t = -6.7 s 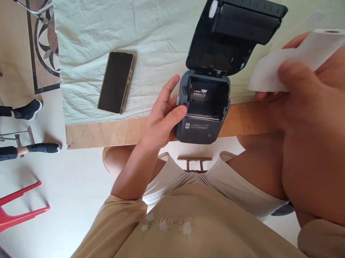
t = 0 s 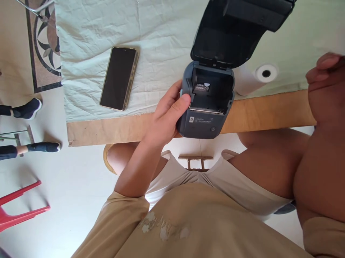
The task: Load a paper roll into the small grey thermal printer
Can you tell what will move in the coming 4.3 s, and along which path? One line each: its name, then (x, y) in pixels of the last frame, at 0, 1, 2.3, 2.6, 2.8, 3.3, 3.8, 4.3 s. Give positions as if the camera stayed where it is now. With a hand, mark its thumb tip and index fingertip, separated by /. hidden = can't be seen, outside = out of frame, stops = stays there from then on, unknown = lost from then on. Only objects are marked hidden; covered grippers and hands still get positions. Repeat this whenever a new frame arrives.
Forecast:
white paper roll with narrow core: (256, 78) (256, 78) (269, 75) (277, 78) (277, 76) (259, 91) (250, 93) (247, 95)
left hand: (185, 85)/(199, 87) (182, 84)/(200, 85) (177, 83)/(195, 86) (184, 84)/(198, 86) (184, 84)/(196, 82) (181, 89)/(198, 85) stops

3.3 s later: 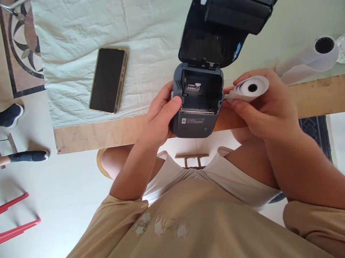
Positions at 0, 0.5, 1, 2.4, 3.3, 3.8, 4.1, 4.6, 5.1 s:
white paper roll with narrow core: (246, 90) (238, 92) (235, 94) (234, 95) (197, 92) (198, 108) (202, 111) (203, 128) (198, 129)
left hand: (172, 90)/(189, 86) (172, 91)/(191, 89) (170, 90)/(189, 88) (159, 92)/(188, 88) (168, 98)/(188, 84) (189, 109)/(190, 90) (195, 120)/(190, 89) (194, 116)/(188, 87) (149, 89)/(177, 94)
right hand: (225, 105)/(228, 90) (227, 108)/(227, 77) (229, 100)/(221, 85) (222, 105)/(219, 89) (205, 90)/(205, 100) (192, 130)/(201, 136) unknown

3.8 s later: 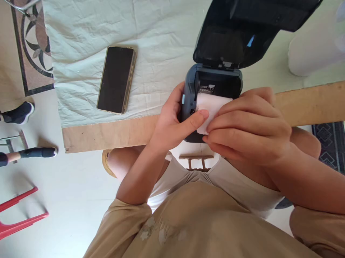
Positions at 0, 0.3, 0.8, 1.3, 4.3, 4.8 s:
small grey thermal printer: (210, 102) (214, 103) (218, 102) stops
white paper roll with narrow core: (212, 110) (216, 113) (216, 131) (212, 132) (271, 65) (271, 65)
white paper roll with wide black core: (319, 47) (319, 47) (319, 47) (319, 47) (325, 39) (341, 46)
left hand: (206, 111)/(204, 91) (210, 123)/(202, 89) (210, 119)/(201, 87) (162, 89)/(188, 95) (196, 92)/(207, 85) (199, 92)/(207, 84)

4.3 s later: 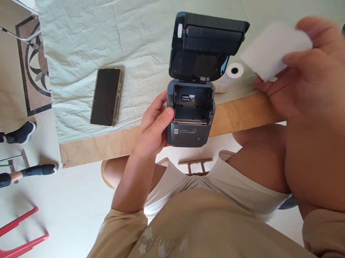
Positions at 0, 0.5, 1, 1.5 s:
white paper roll with wide black core: (280, 49) (293, 54) (259, 76) (213, 105)
right hand: (266, 61)/(283, 27) (298, 42)/(280, 35) unknown

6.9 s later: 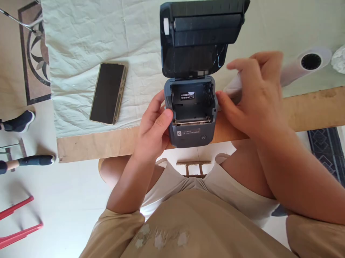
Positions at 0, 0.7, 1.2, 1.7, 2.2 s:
small grey thermal printer: (191, 111) (191, 112) (192, 117) (197, 116) (197, 113)
white paper roll with narrow core: (233, 87) (250, 86) (198, 107) (199, 124) (197, 133)
left hand: (161, 107)/(173, 91) (164, 113)/(171, 91) (177, 141)/(179, 95) (187, 137)/(180, 93) (188, 140)/(184, 105)
right hand: (215, 96)/(220, 67) (223, 107)/(228, 72) (208, 106)/(205, 115) (222, 130)/(215, 114) (214, 122)/(219, 99)

